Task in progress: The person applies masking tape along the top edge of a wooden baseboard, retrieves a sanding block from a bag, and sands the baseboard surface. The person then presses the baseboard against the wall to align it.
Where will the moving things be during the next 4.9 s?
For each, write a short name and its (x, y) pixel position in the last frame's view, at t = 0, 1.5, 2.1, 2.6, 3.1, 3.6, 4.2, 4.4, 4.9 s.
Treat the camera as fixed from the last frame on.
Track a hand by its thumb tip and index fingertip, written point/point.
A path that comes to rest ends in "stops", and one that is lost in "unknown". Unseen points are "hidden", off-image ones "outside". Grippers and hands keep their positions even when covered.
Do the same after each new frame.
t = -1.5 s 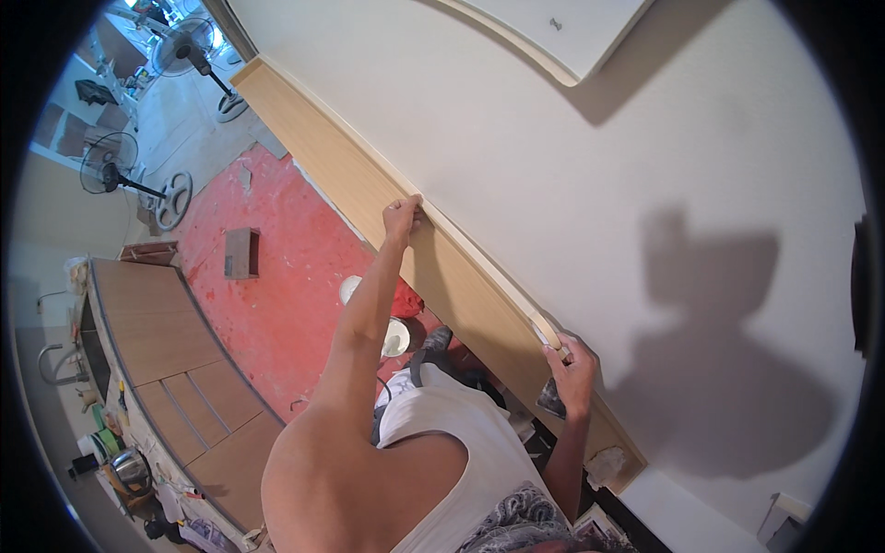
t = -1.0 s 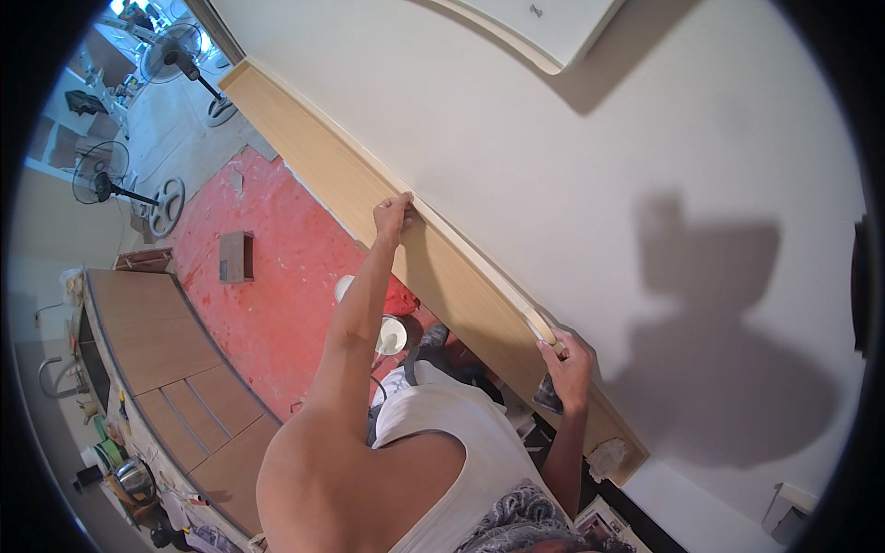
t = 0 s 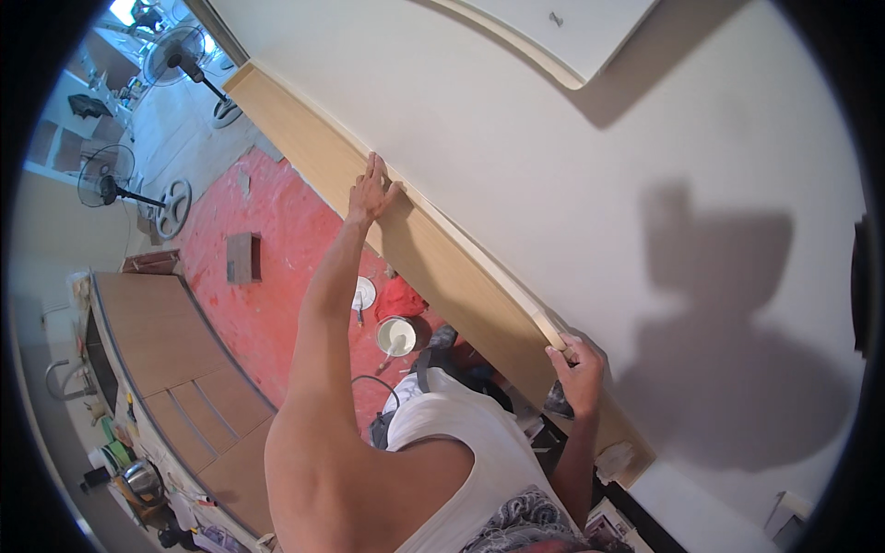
roll of masking tape: (556, 340) (557, 331) (551, 324) (532, 331) (529, 330) (535, 332) (542, 327) stops
metal putty scraper: (559, 401) (567, 398) (556, 390) (538, 395) (539, 391) (545, 392) (551, 394) stops
left hand: (397, 185)/(372, 157) (419, 201)/(371, 157) (440, 248)/(430, 209) (354, 175)/(372, 156) (390, 206)/(405, 180) (373, 185)/(371, 153) (441, 218)/(415, 194) (433, 208)/(403, 184) (447, 222)/(402, 183)
right hand: (550, 352)/(559, 339) (559, 350)/(567, 334) (552, 343)/(560, 326) (527, 347)/(536, 332) (525, 344)/(532, 329) (533, 345)/(540, 330) (543, 348)/(549, 332) stops

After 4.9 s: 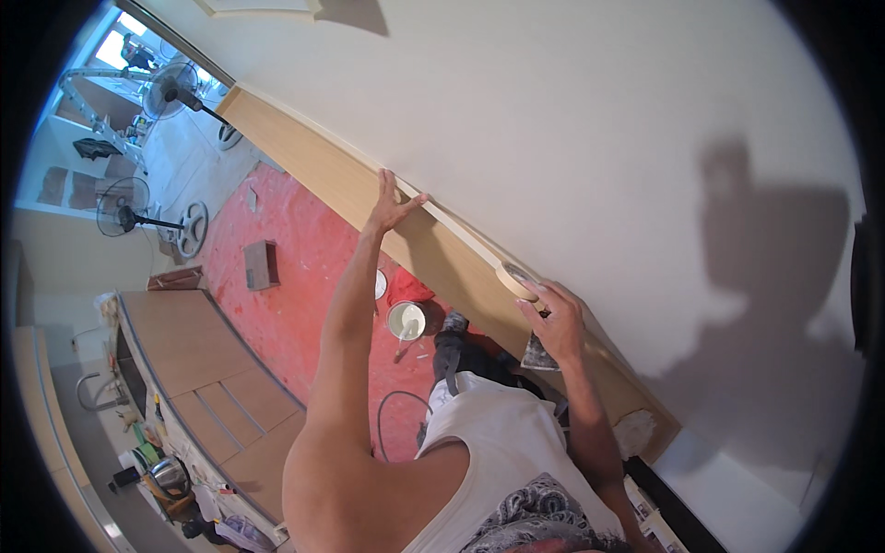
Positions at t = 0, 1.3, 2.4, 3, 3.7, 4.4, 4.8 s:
left hand: (427, 198)/(385, 170) (439, 207)/(385, 171) (404, 212)/(385, 190) (437, 204)/(402, 179) (454, 219)/(402, 181) (455, 219)/(402, 181) (475, 241)/(449, 214)

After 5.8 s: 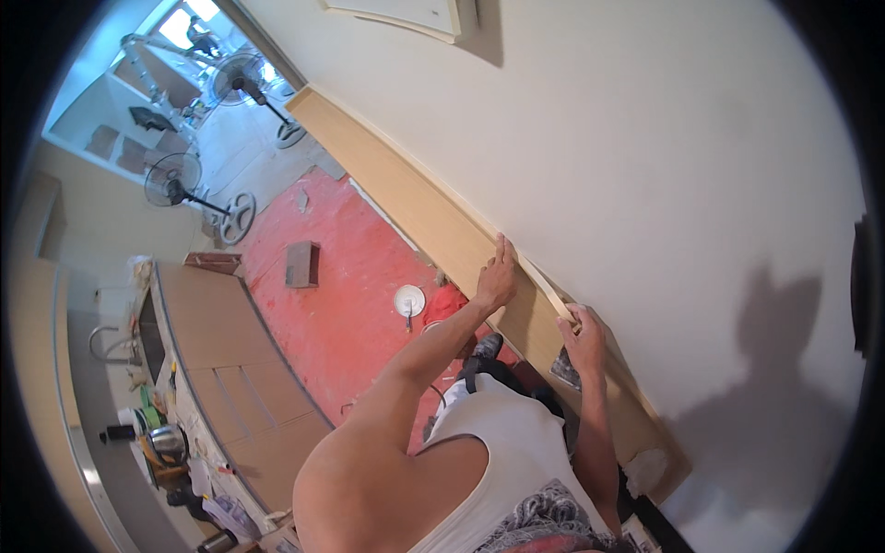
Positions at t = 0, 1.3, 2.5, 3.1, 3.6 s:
roll of masking tape: (566, 314) (646, 398) stops
metal putty scraper: (566, 368) (640, 450) (640, 443) stops
left hand: (507, 279)/(503, 240) (545, 328)/(543, 283) (548, 332)/(552, 287) stops
right hand: (561, 322)/(569, 309) (641, 404)/(649, 393) stops

